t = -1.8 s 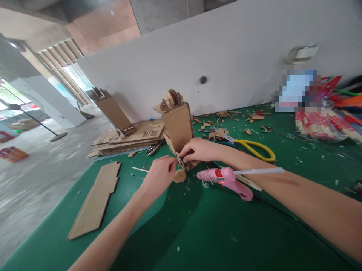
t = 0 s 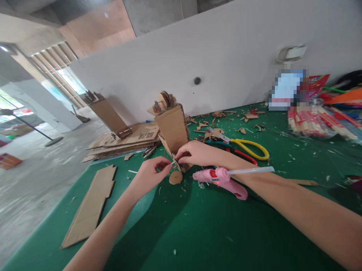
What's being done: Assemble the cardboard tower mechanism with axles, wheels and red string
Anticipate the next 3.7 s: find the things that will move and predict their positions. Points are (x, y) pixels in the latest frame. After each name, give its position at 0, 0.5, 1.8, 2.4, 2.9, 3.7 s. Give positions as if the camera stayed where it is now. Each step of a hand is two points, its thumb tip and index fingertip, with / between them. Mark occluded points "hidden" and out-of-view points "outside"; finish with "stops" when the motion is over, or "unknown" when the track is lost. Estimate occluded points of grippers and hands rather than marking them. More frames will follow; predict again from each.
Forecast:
left hand: (172, 165)/(173, 165) (170, 165)/(173, 168) (171, 164)/(171, 173) (171, 162)/(172, 171) (174, 166)/(179, 159) (188, 167)/(184, 161)
right hand: (181, 161)/(176, 163) (182, 161)/(176, 163) (179, 164)/(176, 164) (179, 163)/(176, 163) (180, 164)/(181, 162) (186, 156)/(185, 158)

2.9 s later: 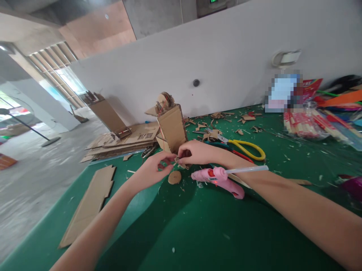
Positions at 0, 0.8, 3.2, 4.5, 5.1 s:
cardboard tower with wheels, axles and red string: (171, 131) (168, 130) (169, 131) (167, 131) (161, 133)
pink hot glue gun: (218, 176) (218, 176) (218, 176) (218, 176) (225, 159)
left hand: (173, 166)/(178, 159) (187, 166)/(183, 161) (183, 160)/(181, 168) (165, 148)/(165, 141) (169, 151)/(169, 145)
right hand: (180, 164)/(180, 161) (186, 156)/(184, 158) (186, 156)/(184, 158) (236, 191)/(222, 174) (219, 164)/(214, 173)

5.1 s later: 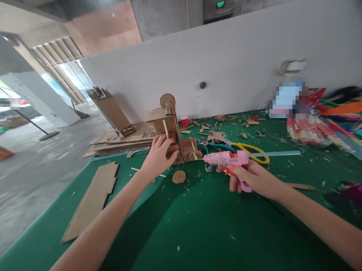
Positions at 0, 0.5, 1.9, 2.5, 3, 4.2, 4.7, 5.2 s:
pink hot glue gun: (232, 160) (226, 157) (224, 156) (224, 156) (223, 158) (225, 157) (227, 156) (228, 156)
left hand: (176, 150)/(176, 144) (178, 149)/(176, 145) (184, 155)/(176, 146) (188, 157)/(177, 142) (187, 156)/(177, 143) (188, 154)/(177, 142) stops
right hand: (227, 165)/(221, 174) (216, 162)/(221, 174) (216, 162)/(223, 174) (217, 162)/(223, 175) (216, 163)/(224, 176) (218, 161)/(228, 176) stops

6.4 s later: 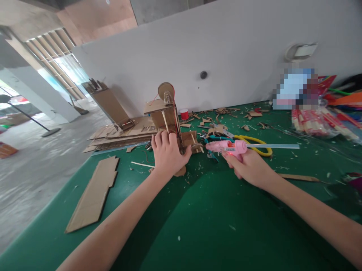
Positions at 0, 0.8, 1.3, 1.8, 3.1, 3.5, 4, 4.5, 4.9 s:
pink hot glue gun: (231, 148) (231, 148) (231, 149) (228, 150) (225, 152) stops

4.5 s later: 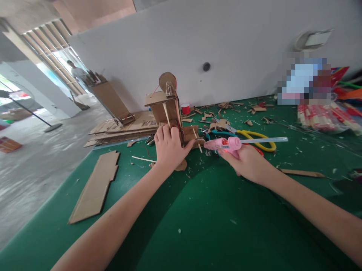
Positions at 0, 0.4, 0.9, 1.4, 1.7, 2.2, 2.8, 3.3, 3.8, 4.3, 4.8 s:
pink hot glue gun: (227, 145) (226, 145) (226, 146) (227, 147) (230, 149) (224, 152) (219, 147) (219, 147) (220, 146) stops
right hand: (220, 152)/(237, 164) (220, 152)/(234, 163) (220, 153)/(232, 166) (221, 154)/(228, 164) (222, 156)/(230, 166) (216, 159)/(227, 169) (214, 153)/(220, 164) (213, 154)/(225, 164) (213, 152)/(227, 165) (214, 152)/(226, 164) (216, 152)/(223, 164)

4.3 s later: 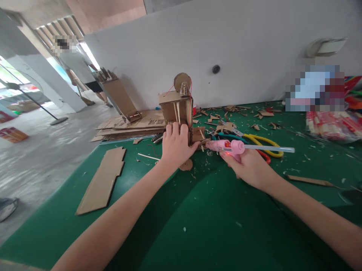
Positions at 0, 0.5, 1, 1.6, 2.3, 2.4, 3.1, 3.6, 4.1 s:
pink hot glue gun: (230, 148) (232, 149) (234, 148) (235, 151) (236, 155) (238, 153) (238, 151) (241, 148) (241, 147)
right hand: (223, 154)/(235, 167) (225, 154)/(231, 166) (226, 155)/(232, 167) (227, 156)/(235, 170) (231, 161)/(234, 165) (232, 158)/(238, 165) (232, 157)/(245, 168) (234, 153)/(240, 165) (234, 153)/(244, 167)

